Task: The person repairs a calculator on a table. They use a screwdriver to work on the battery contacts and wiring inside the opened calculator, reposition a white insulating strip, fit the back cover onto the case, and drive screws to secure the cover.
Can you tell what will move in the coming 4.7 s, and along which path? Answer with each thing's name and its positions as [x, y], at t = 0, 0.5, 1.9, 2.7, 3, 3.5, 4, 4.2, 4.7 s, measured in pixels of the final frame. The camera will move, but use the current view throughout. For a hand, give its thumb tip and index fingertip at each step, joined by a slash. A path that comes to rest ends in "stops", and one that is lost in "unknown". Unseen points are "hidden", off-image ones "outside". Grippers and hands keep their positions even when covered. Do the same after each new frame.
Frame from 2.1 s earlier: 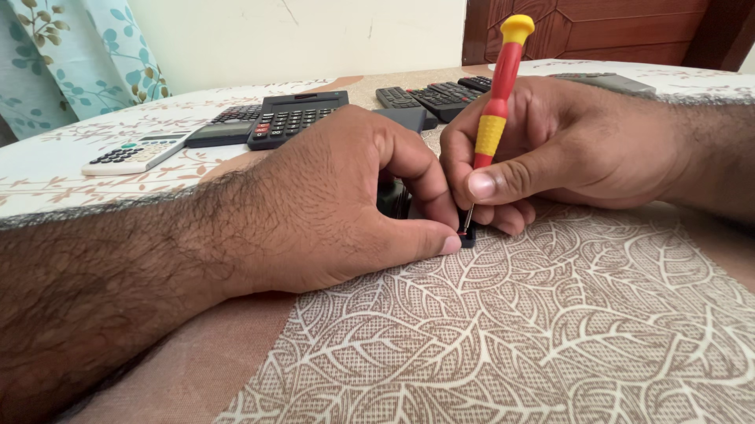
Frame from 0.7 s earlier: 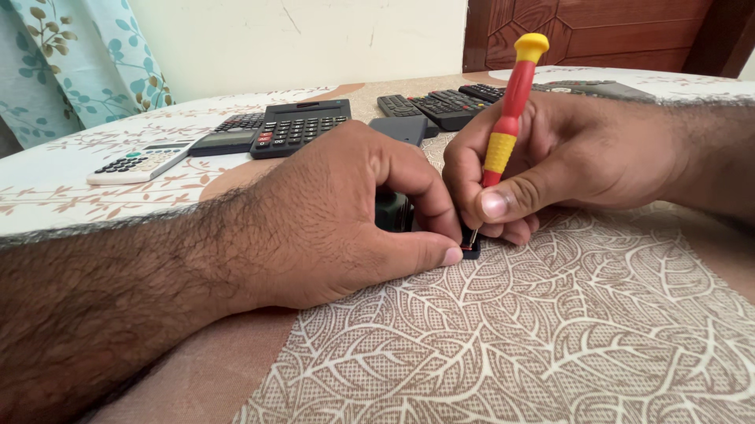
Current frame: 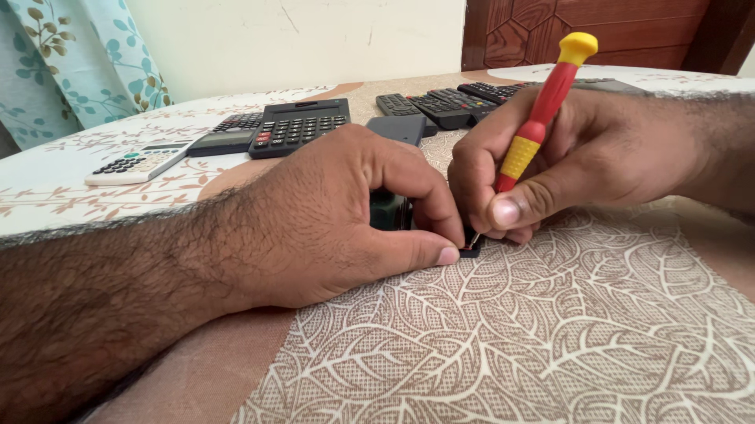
red and yellow screwdriver: [528, 135] [530, 137] [530, 129] [525, 128] [528, 128] [529, 121] [519, 84] [521, 98] [518, 98]
black calculator body with green circuit board: [393, 214] [390, 214] [386, 214] [379, 212] [379, 212] [380, 212] [367, 198] [364, 204] [365, 204]
left hand: [453, 265]/[447, 257] [448, 271]/[439, 258] [448, 268]/[437, 260] [443, 267]/[429, 247] [442, 271]/[418, 254] [443, 269]/[426, 251] [417, 233]/[403, 189] [417, 246]/[407, 199] [421, 253]/[416, 185]
right hand: [490, 211]/[491, 231] [497, 224]/[497, 236] [505, 196]/[492, 208] [497, 196]/[475, 203] [496, 199]/[477, 207] [496, 184]/[480, 195] [478, 128]/[474, 140] [458, 142]/[457, 155] [457, 148]/[457, 151]

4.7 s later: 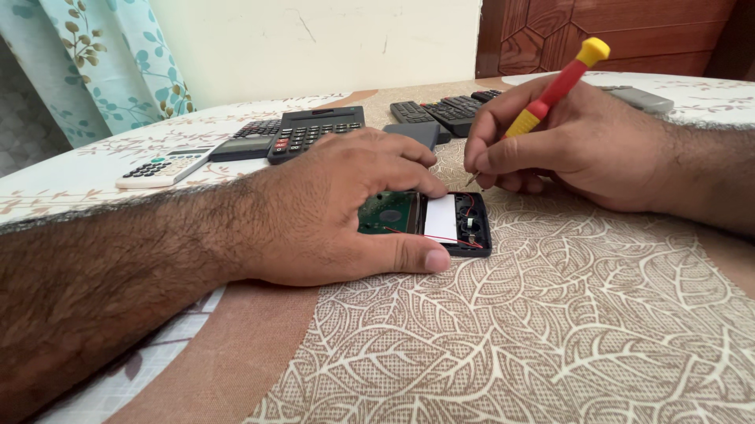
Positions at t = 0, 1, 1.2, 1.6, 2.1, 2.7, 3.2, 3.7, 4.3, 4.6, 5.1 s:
red and yellow screwdriver: [533, 112] [525, 165] [525, 169] [531, 175] [526, 169] [527, 157] [528, 109] [478, 120] [446, 137] [446, 139] [443, 142]
left hand: [436, 264]/[430, 197] [432, 296]/[428, 223] [429, 292]/[434, 178] [428, 290]/[429, 148] [429, 293]/[406, 232] [421, 303]/[415, 232] [429, 294]/[418, 229] [442, 296]/[441, 227] [431, 299]/[446, 235] [429, 296]/[425, 239] [430, 298]/[423, 241]
right hand: [472, 161]/[471, 163] [481, 220]/[464, 208] [478, 224]/[460, 213] [479, 226]/[458, 223] [476, 221]/[452, 219] [480, 214]/[457, 202] [479, 131]/[476, 160] [473, 173]/[458, 159] [455, 191]/[424, 157] [455, 197]/[419, 166] [454, 202]/[409, 165]

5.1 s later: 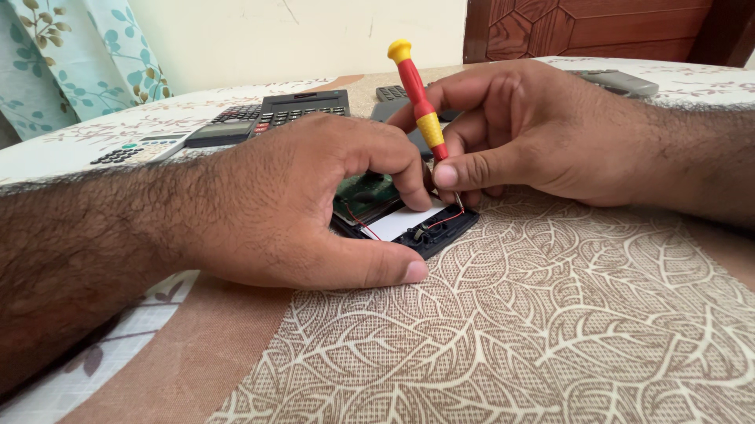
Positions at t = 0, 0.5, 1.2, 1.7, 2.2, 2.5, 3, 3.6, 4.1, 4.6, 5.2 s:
red and yellow screwdriver: [426, 114] [471, 102] [471, 101] [468, 100] [467, 94] [467, 97] [465, 99] [468, 94] [466, 97] stops
left hand: [414, 280]/[407, 221] [414, 282]/[444, 223] [409, 278]/[452, 225] [410, 283]/[456, 222] [410, 275]/[456, 222] [411, 276]/[456, 221] [413, 272]/[458, 222] [413, 276]/[465, 218] [411, 271]/[462, 222] [416, 276]/[458, 219] [413, 275]/[456, 224]
right hand: [439, 178]/[391, 140] [453, 174]/[406, 136] [452, 173]/[402, 121] [454, 173]/[408, 124] [452, 162]/[413, 120] [453, 168]/[412, 127] [453, 165]/[416, 130] [458, 157]/[431, 138] [454, 166]/[434, 148] [460, 164]/[436, 146] [458, 170]/[431, 151]

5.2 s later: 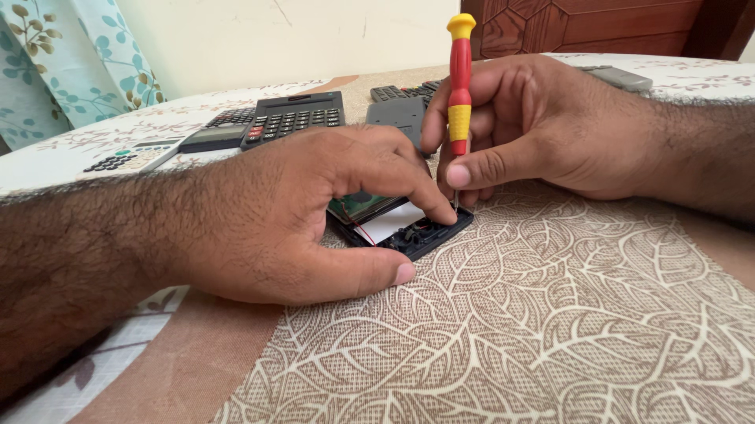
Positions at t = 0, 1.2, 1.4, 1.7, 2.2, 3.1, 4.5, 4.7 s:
red and yellow screwdriver: [460, 102] [464, 97] [464, 99] [461, 100] [462, 97] [479, 113] [469, 135] [468, 136]
left hand: [405, 279]/[448, 226] [407, 293]/[447, 220] [408, 291]/[447, 218] [413, 296]/[450, 221] [355, 238]/[404, 181] [410, 240]/[412, 202] [404, 245]/[415, 194] [406, 245]/[416, 194]
right hand: [450, 172]/[422, 153] [452, 165]/[424, 146] [448, 168]/[417, 147] [449, 169]/[416, 148] [456, 164]/[429, 146] [454, 200]/[443, 177] [444, 222]/[429, 196] [446, 222]/[431, 195]

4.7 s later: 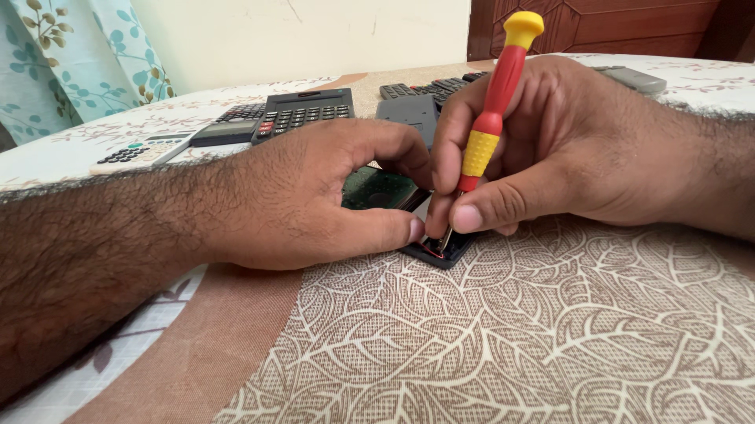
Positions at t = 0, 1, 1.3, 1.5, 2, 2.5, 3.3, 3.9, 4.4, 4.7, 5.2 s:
red and yellow screwdriver: hidden hidden [500, 129] [501, 133] hidden [507, 139] hidden [445, 63] [422, 145] [423, 148] [432, 163]
black calculator body with green circuit board: [382, 193] [372, 196] [369, 197] [369, 197] [370, 198] [368, 196] [379, 197] [376, 198] [373, 204] [370, 212] [370, 212]
left hand: [419, 237]/[429, 188] [388, 241]/[402, 202] [394, 265]/[393, 241] [396, 266]/[395, 245] [394, 263]/[394, 249] [386, 260]/[378, 232] [389, 252]/[409, 163] [384, 244]/[397, 157] [392, 252]/[386, 178] [391, 164]/[362, 140] [395, 143]/[372, 127]
right hand: [460, 214]/[446, 188] [461, 223]/[454, 204] [458, 222]/[449, 205] [461, 224]/[451, 202] [463, 222]/[454, 202] [461, 217]/[452, 200] [460, 193]/[452, 187] [451, 125]/[432, 112] [460, 160]/[455, 155] [459, 163]/[461, 160] [442, 147]/[441, 134]

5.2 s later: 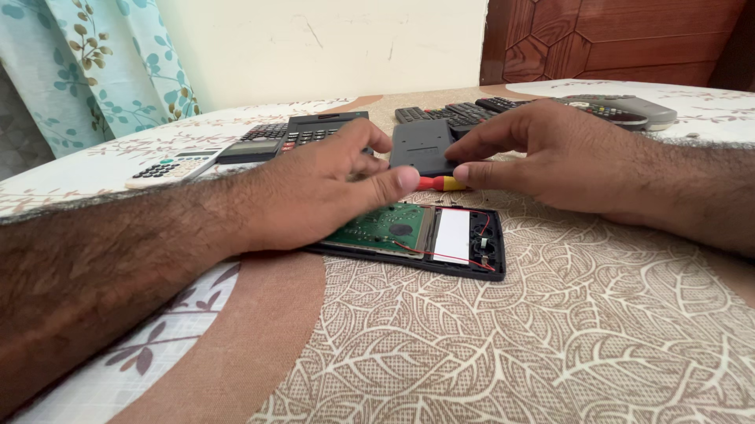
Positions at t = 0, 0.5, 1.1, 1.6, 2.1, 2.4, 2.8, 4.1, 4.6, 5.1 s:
black calculator body with green circuit board: [387, 231] [387, 231] [387, 231] [387, 231] [387, 231] [387, 231] [387, 231] [387, 259] stops
dark gray calculator back cover: [421, 146] [432, 141] [403, 151] [395, 158] [388, 179] [382, 216] [394, 223] [397, 232] [402, 243] [398, 235]
left hand: [415, 171]/[391, 154] [396, 162]/[404, 150] [316, 90]/[321, 122] [312, 113]/[333, 122] [320, 121]/[321, 136] [342, 164]/[335, 179] [353, 170]/[335, 191] [373, 207]/[365, 208] [415, 224]/[371, 211] [418, 216]/[370, 195]
right hand: [458, 174]/[457, 161] [481, 133]/[467, 130] [493, 121]/[476, 120] [470, 180]/[468, 132] [452, 238]/[462, 157] [451, 261]/[469, 186] [457, 269]/[471, 200] [456, 283]/[466, 207] [473, 274]/[463, 202] [470, 273]/[447, 184]

